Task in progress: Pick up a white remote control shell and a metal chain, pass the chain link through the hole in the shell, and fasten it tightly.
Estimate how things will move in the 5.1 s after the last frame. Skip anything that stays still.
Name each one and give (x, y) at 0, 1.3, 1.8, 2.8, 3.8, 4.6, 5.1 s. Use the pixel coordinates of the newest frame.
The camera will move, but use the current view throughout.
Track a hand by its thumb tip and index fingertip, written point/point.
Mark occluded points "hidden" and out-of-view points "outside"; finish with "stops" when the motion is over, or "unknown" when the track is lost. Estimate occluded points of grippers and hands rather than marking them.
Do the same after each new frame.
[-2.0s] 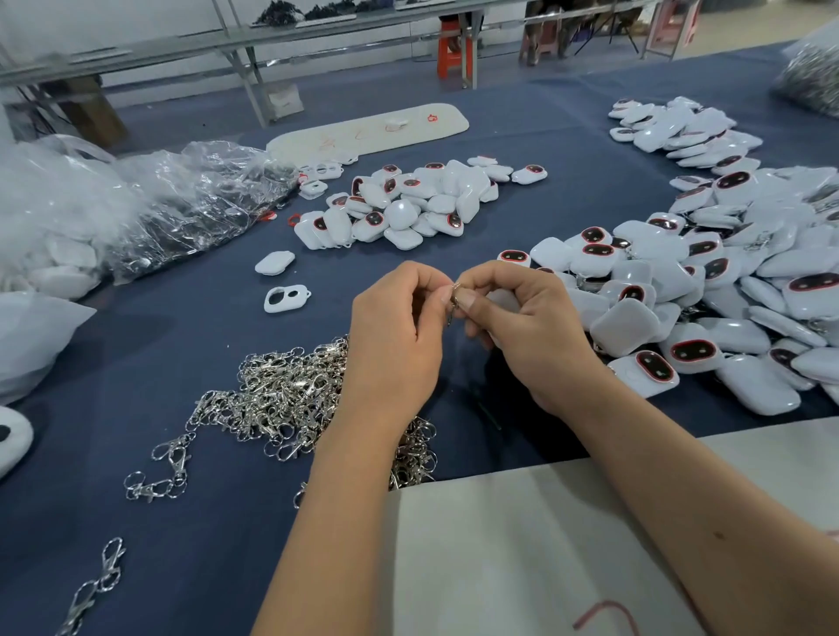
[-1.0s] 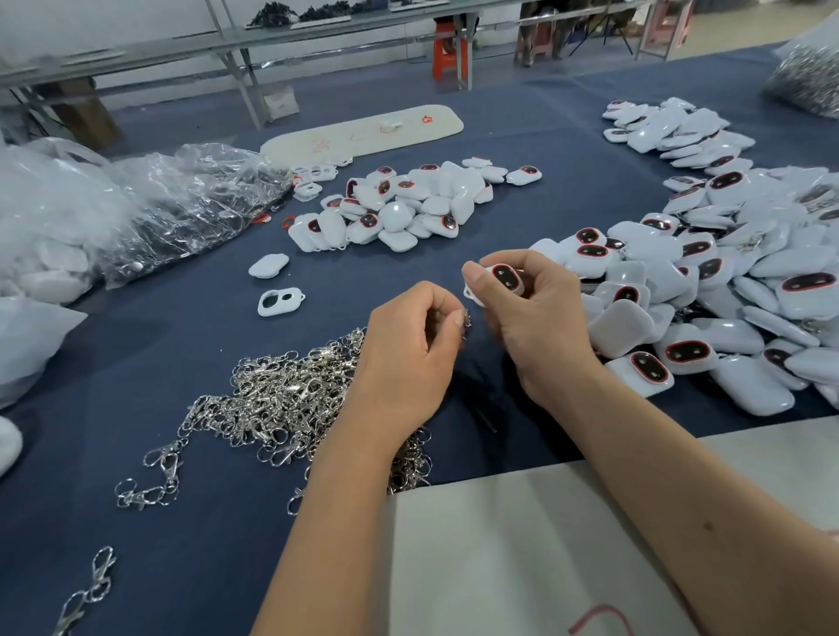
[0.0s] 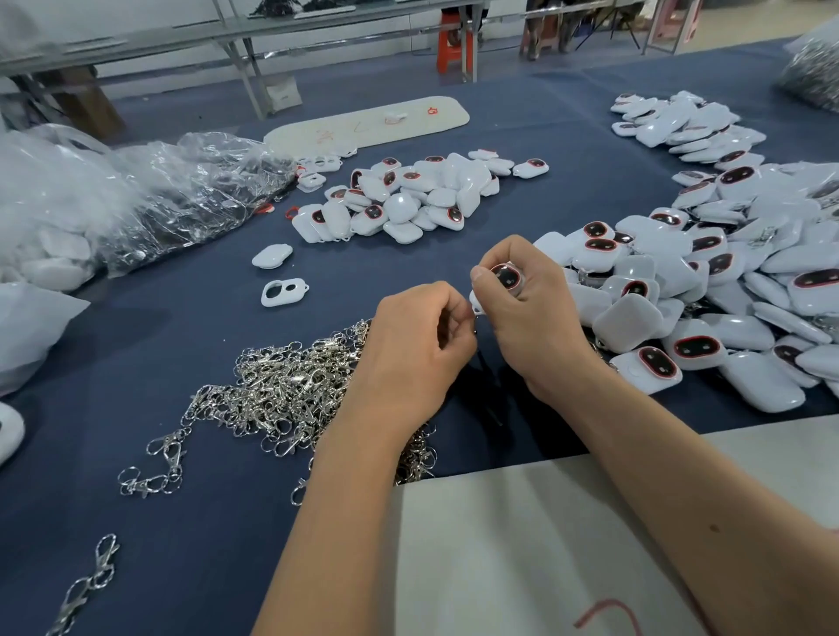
white remote shell with red-black button panel: (496, 286) (496, 282) (484, 288) (478, 269) (485, 257) (466, 272) (464, 265)
metal chain clasp: (473, 329) (485, 308) (478, 326) (449, 298) (448, 283) (436, 298) (437, 277)
left hand: (460, 328)/(466, 330) (464, 305)/(470, 294) (451, 324)/(456, 327) (438, 286)/(441, 280) (441, 273)/(448, 275) (418, 298)/(431, 305) (430, 282)/(441, 281)
right hand: (480, 271)/(483, 281) (490, 241)/(489, 271) (475, 269)/(473, 281) (467, 272)/(460, 254) (481, 250)/(471, 251) (456, 277)/(454, 263) (462, 270)/(451, 254)

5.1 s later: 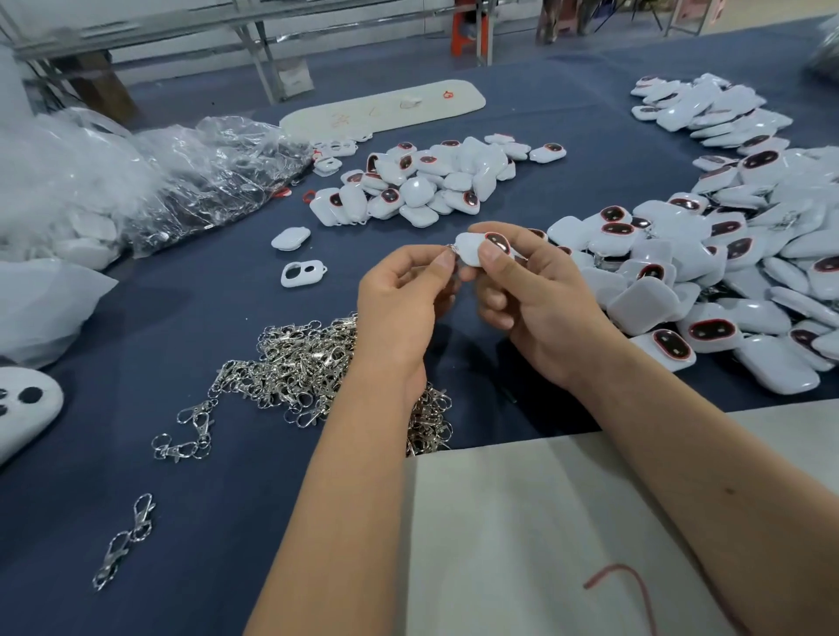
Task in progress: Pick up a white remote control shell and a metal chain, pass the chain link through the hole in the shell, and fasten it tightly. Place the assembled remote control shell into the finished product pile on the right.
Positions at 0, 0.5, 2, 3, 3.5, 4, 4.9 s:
metal chain clasp: (454, 260) (455, 269) (440, 273) (474, 271) (491, 271) hidden hidden
white remote shell with red-black button panel: (291, 239) (291, 239) (291, 239) (291, 239) (376, 266) (497, 304) (510, 290)
metal chain clasp: hidden hidden hidden (361, 320) (367, 304) (427, 320) (452, 298)
left hand: (447, 263)/(458, 261) (433, 270)/(448, 278) (451, 268)/(458, 260) (359, 319)/(354, 318) (365, 281)/(350, 298) (434, 285)/(413, 311) (451, 259)/(455, 281)
right hand: (480, 251)/(469, 235) (479, 250)/(477, 246) (495, 236)/(490, 241) (348, 248)/(266, 238) (394, 257)/(385, 248) (449, 306)/(439, 286) (460, 286)/(453, 284)

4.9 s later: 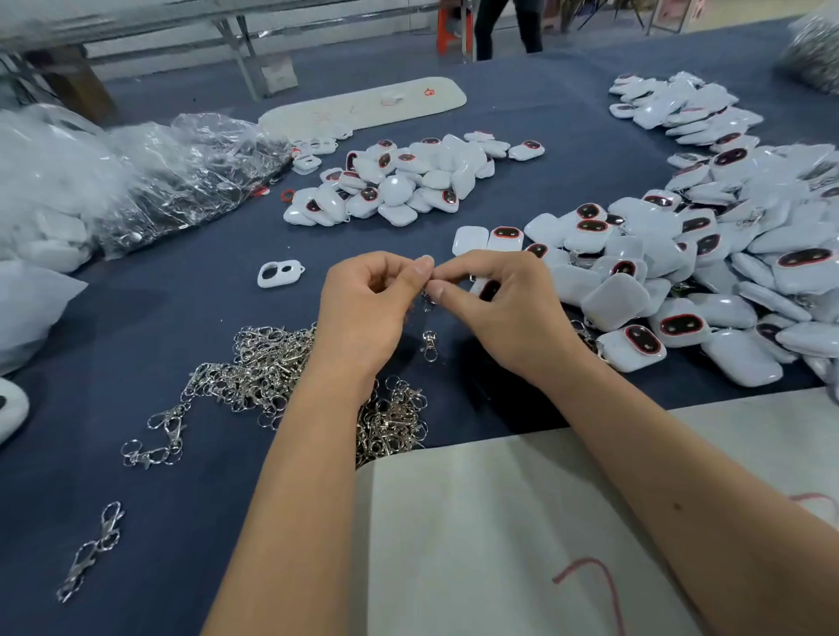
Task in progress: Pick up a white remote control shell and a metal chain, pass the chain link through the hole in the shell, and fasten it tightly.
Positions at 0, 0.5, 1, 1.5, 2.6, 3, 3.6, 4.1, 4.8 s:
white remote shell with red-black button panel: (484, 288) (489, 276) (490, 279) (493, 284) (492, 286) (491, 288) (487, 289) (492, 286) (500, 258)
metal chain clasp: (427, 296) (449, 299) (448, 306) (441, 295) (440, 299) (441, 299) (436, 297) (435, 284) (454, 311)
left hand: (425, 258)/(430, 280) (430, 271)/(439, 275) (428, 276)/(440, 285) (426, 282)/(432, 287) (429, 289)/(434, 293) (428, 289)/(437, 292) (424, 297)/(428, 301) (421, 286)/(428, 288) (440, 306)/(446, 309)
right hand: (435, 285)/(428, 282) (450, 278)/(443, 293) (449, 282)/(445, 299) (449, 278)/(438, 279) (448, 292)/(437, 292) (449, 289)/(439, 290) (444, 291)/(436, 293) (448, 286)/(445, 288) (483, 267)/(475, 240)

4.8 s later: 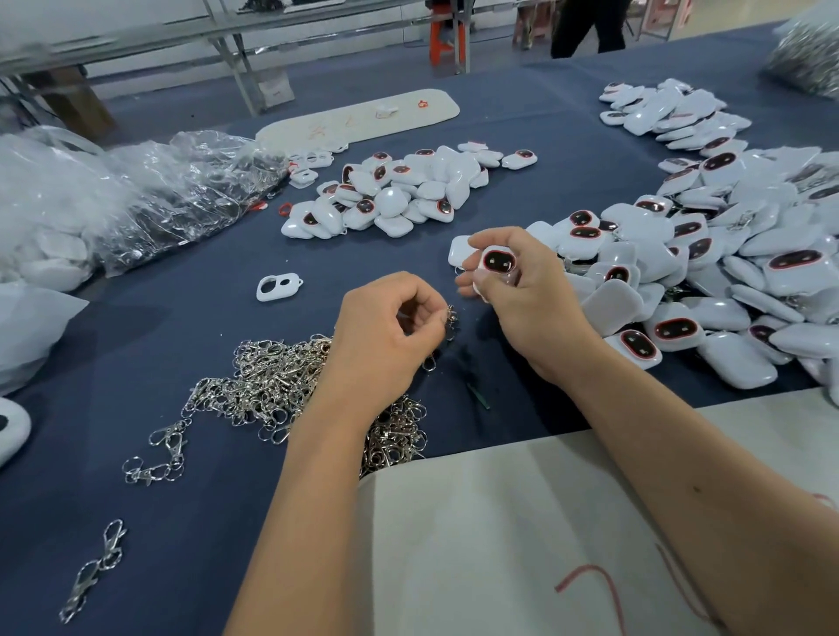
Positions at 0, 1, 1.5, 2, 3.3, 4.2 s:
white remote shell with red-black button panel: (496, 268) (480, 286) (482, 288) (481, 288) (477, 286) (465, 280)
left hand: (437, 316)/(443, 319) (445, 333)/(451, 333) (445, 333)/(453, 335) (447, 333)/(453, 333) (447, 324)/(451, 327) (425, 302)/(432, 307)
right hand: (479, 276)/(470, 250) (451, 273)/(467, 276) (460, 271)/(478, 280) (460, 267)/(479, 280) (462, 265)/(475, 272) (464, 284)/(458, 269)

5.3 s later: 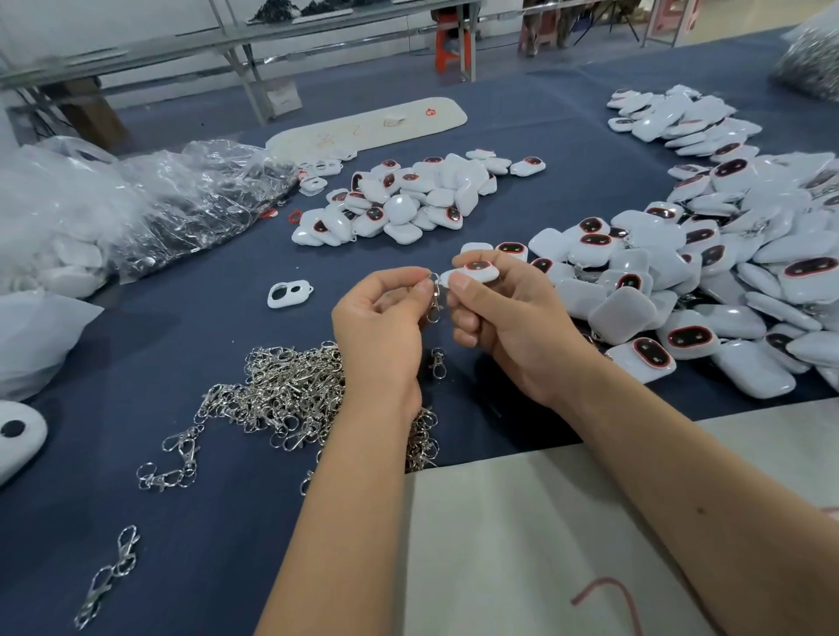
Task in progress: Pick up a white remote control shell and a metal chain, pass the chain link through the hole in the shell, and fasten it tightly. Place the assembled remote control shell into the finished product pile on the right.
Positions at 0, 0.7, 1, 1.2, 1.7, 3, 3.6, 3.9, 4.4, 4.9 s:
white remote shell with red-black button panel: (469, 274) (472, 265) (464, 267) (467, 267) (466, 266) hidden hidden hidden (562, 304) (562, 304)
metal chain clasp: (434, 302) (443, 294) (433, 288) (431, 293) (433, 280) (473, 325) hidden hidden hidden hidden
metal chain clasp: (438, 363) (438, 363) (438, 363) (438, 363) (438, 363) (438, 363) (435, 355) (433, 346) (430, 330) (426, 315)
white remote shell with red-black button panel: (444, 216) (444, 216) (444, 216) (444, 216) (444, 216) (444, 216) (434, 237) (429, 246) (453, 308) (476, 302)
left hand: (427, 290)/(427, 278) (437, 287)/(444, 289) (428, 285)/(429, 282) (425, 282)/(421, 275) (422, 280)/(428, 273) (392, 297)/(394, 293) (446, 361)/(434, 342) (399, 332)/(407, 327) (394, 300)/(398, 292) (419, 316)/(420, 302)
right hand: (449, 279)/(451, 263) (456, 272)/(456, 253) (449, 277)/(448, 255) (449, 280)/(449, 254) (450, 283)/(453, 254) (477, 256)/(482, 240) (423, 259)/(428, 212) (416, 238)/(433, 239) (434, 287)/(428, 282) (436, 306)/(432, 304)

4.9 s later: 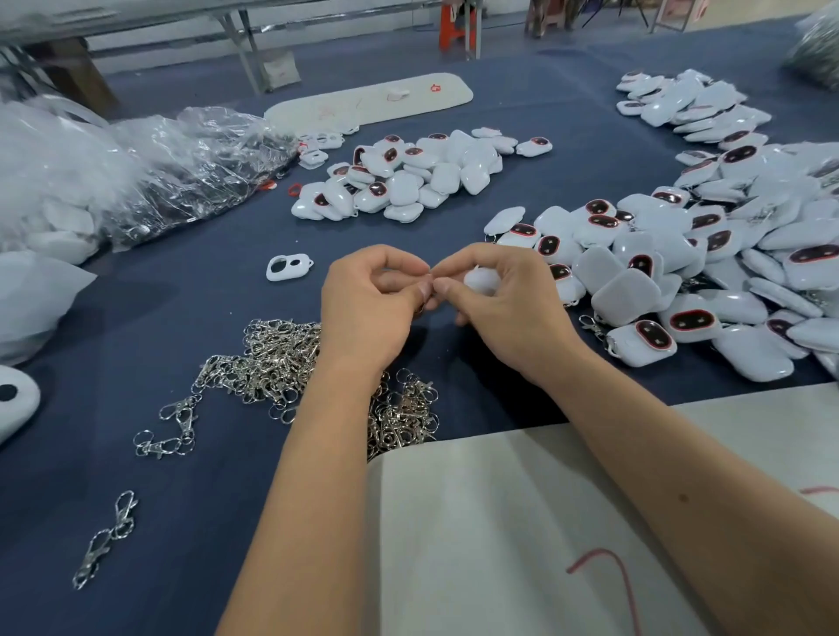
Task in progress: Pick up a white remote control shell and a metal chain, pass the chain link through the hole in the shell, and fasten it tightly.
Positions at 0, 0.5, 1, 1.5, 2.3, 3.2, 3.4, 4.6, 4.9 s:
metal chain clasp: (430, 291) (454, 288) (438, 265) (442, 277) (443, 302) (446, 289) (442, 289) (442, 290) (445, 309)
left hand: (422, 292)/(424, 277) (440, 277)/(443, 281) (428, 260)/(433, 264) (431, 263)/(435, 267) (426, 288)/(432, 297) (433, 277)/(443, 284) (428, 276)/(438, 282) (429, 277)/(436, 287) (429, 296)/(433, 307)
right hand: (441, 282)/(437, 280) (459, 277)/(455, 256) (443, 269)/(440, 273) (445, 259)/(441, 271) (450, 281)/(451, 295) (460, 275)/(451, 282) (457, 270)/(451, 276) (455, 274)/(454, 281) (449, 285)/(450, 292)

